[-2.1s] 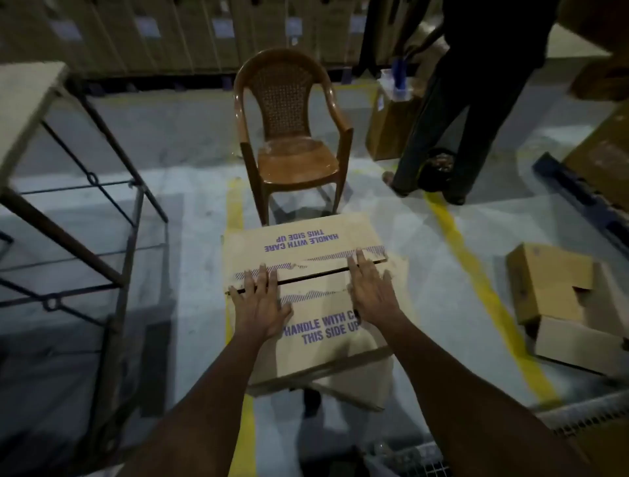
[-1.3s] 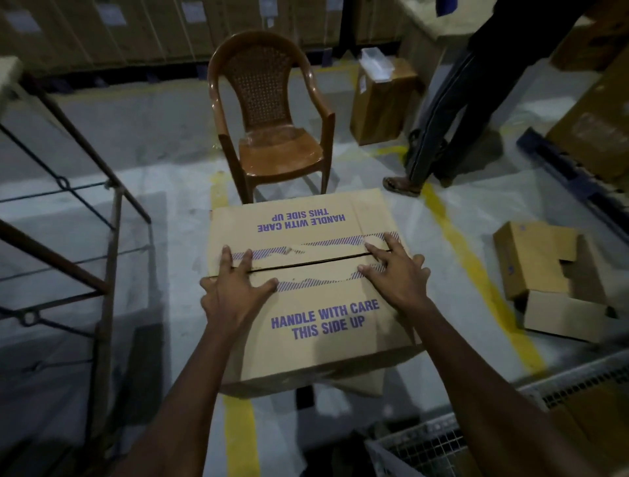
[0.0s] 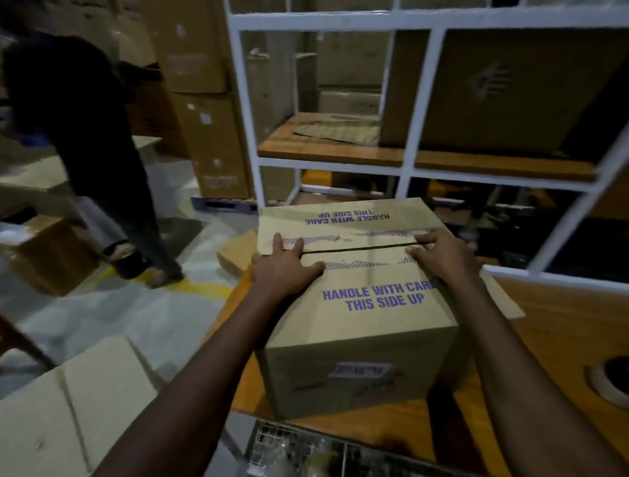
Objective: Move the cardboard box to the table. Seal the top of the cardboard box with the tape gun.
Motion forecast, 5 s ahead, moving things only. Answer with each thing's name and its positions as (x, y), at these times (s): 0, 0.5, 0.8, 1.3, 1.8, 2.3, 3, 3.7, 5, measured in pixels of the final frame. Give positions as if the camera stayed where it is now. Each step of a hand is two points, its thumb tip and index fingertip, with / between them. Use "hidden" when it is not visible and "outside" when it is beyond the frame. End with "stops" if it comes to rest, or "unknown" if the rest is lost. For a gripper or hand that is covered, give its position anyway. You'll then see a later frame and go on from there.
cardboard box with purple lettering: (359, 300) (386, 297) (363, 298) (402, 296) (381, 301) (383, 311) (403, 310) (412, 297) (406, 298)
blue tape gun: (615, 381) (615, 381) outside outside outside outside (350, 168) (384, 133) (351, 169)
left hand: (324, 261)/(298, 235) (475, 277)/(452, 242) (516, 261)/(482, 234) (517, 248)/(490, 221) (496, 249)/(465, 229) (360, 236)/(345, 220) (312, 239)/(299, 223) (315, 227)/(306, 215) (297, 206)/(329, 226)
right hand: (408, 247)/(416, 237) (569, 279)/(568, 272) outside outside outside (501, 227)/(524, 227) (368, 215)/(362, 222) (361, 185)/(364, 189) (345, 212)/(346, 211)

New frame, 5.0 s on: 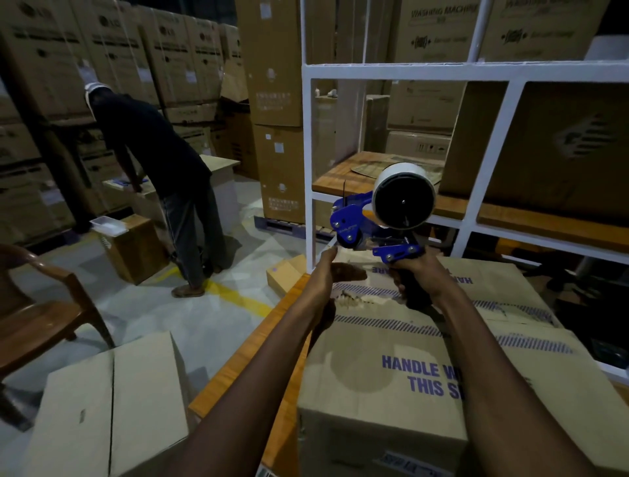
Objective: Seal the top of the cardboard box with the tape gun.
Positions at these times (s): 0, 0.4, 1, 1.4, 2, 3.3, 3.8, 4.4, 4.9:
cardboard box with purple lettering: (442, 379) (442, 379) (442, 379) (442, 379) (442, 379) (440, 382) (447, 382) (437, 386) (458, 388)
blue tape gun: (389, 226) (393, 224) (380, 244) (399, 241) (385, 266) (380, 275) (380, 274) (427, 277) (502, 288)
left hand: (336, 249)/(365, 276) (328, 240)/(341, 265) (318, 273)/(313, 284) (297, 265)/(290, 286) (302, 288)/(288, 307) (326, 314)/(322, 286) (328, 314)/(322, 281) (361, 307)/(354, 279) (378, 310)/(363, 281)
right hand: (387, 262)/(387, 262) (390, 264)/(390, 258) (399, 282)/(394, 274) (421, 283)/(414, 276) (415, 297)/(415, 293) (409, 301)/(414, 294) (407, 296)/(422, 293) (464, 304)/(473, 301) (535, 323)/(547, 314)

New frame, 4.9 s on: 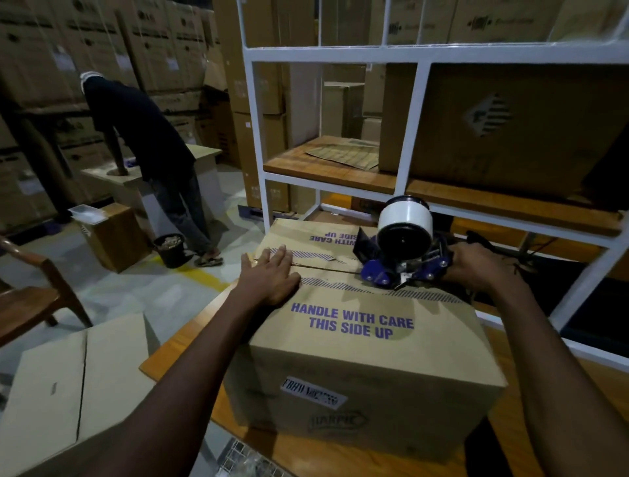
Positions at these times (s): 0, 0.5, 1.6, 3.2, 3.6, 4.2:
cardboard box with purple lettering: (359, 334) (346, 333) (260, 315) hidden (279, 312) (272, 310)
blue tape gun: (405, 250) (397, 254) (310, 243) hidden (369, 338) (371, 347)
left hand: (297, 271)/(289, 248) (297, 264)/(288, 243) (258, 263)/(263, 242) unknown
right hand: (428, 278)/(441, 271) (413, 279)/(435, 279) (331, 277)/(340, 281) unknown

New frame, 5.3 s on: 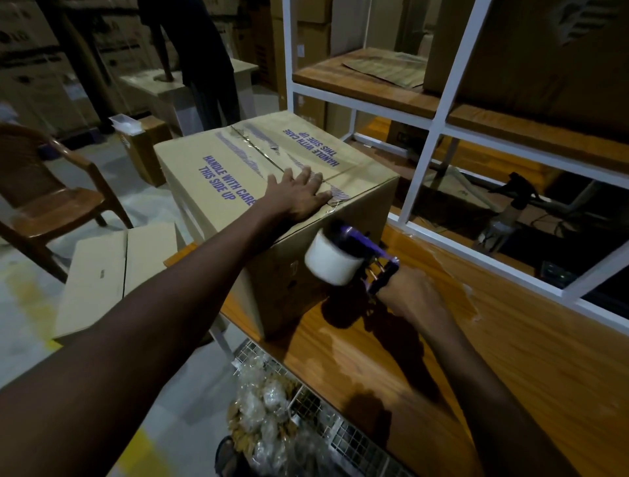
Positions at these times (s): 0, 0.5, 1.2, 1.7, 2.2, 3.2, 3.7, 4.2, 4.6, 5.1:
cardboard box with purple lettering: (277, 216) (277, 214) (268, 226) (274, 227) (367, 250) (370, 272) (383, 269) (379, 269) stops
blue tape gun: (352, 260) (401, 260) (348, 126) (259, 107) (323, 124) (409, 161) (466, 201) (467, 209) (458, 203) (465, 198)
left hand: (329, 192)/(318, 171) (329, 190)/(319, 169) (284, 161)/(282, 146) (245, 132)/(245, 120) (280, 167)/(292, 156) (321, 269)/(326, 234) (363, 299)/(353, 264) (360, 188)/(362, 248) (353, 159)/(357, 212) (377, 175)/(373, 193)
right hand: (372, 285)/(379, 285) (411, 294)/(409, 286) (339, 179)/(337, 182) (256, 157)/(254, 158) (314, 174)/(310, 175) (388, 218)/(387, 227) (430, 257)/(425, 264) (420, 262)/(420, 256) (404, 263)/(407, 254) (402, 259)/(416, 259)

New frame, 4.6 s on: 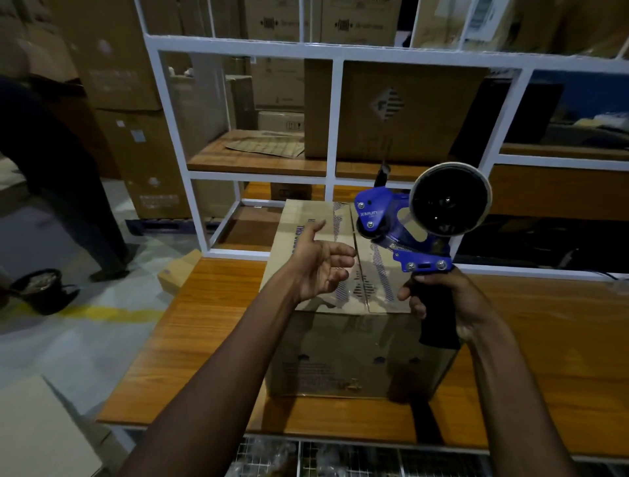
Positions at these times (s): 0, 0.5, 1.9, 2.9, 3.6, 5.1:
blue tape gun: (425, 229) (428, 225) (368, 252) (352, 272) (354, 272) (452, 279)
left hand: (328, 222)/(355, 259) (354, 228)/(356, 242) (236, 277)/(235, 297) (255, 305)/(256, 329) (289, 334)/(276, 294) (315, 313)/(321, 282)
right hand: (414, 278)/(404, 273) (420, 274)/(407, 274) (388, 298)/(383, 291) (389, 308)/(383, 297) (394, 305)/(390, 295) (500, 323)/(491, 315)

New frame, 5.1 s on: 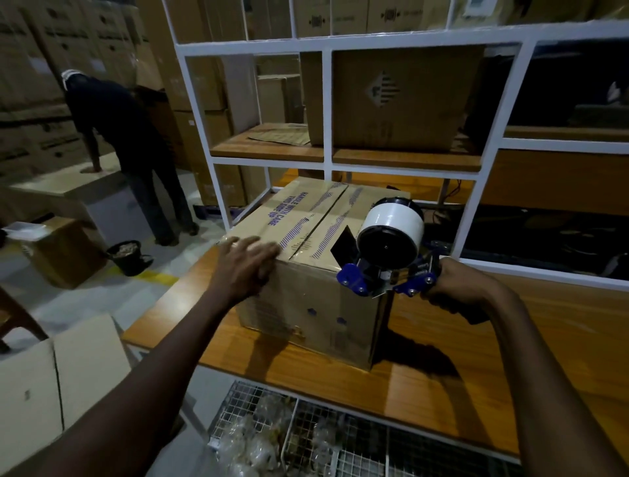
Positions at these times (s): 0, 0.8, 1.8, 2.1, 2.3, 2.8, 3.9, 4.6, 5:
cardboard box with purple lettering: (319, 268) (321, 268) (314, 270) (314, 268) (313, 267) (311, 266) (287, 271) (291, 269) (294, 269)
blue tape gun: (390, 253) (429, 285) (420, 332) (404, 322) (401, 318) (414, 347) (276, 184) (282, 187) (280, 187)
left hand: (268, 272)/(275, 246) (300, 279)/(306, 255) (318, 292)/(324, 267) (319, 290)/(324, 268) (322, 287)/(326, 268) (317, 291)/(324, 267) (182, 242)/(196, 233) (208, 235)/(212, 252) (215, 242)/(216, 249)
right hand: (429, 298)/(425, 291) (443, 326)/(441, 296) (410, 366)/(424, 343) (403, 357)/(411, 334) (403, 353)/(407, 325) (423, 385)/(420, 358) (285, 221)/(293, 227) (289, 222)/(298, 229) (288, 221)/(299, 229)

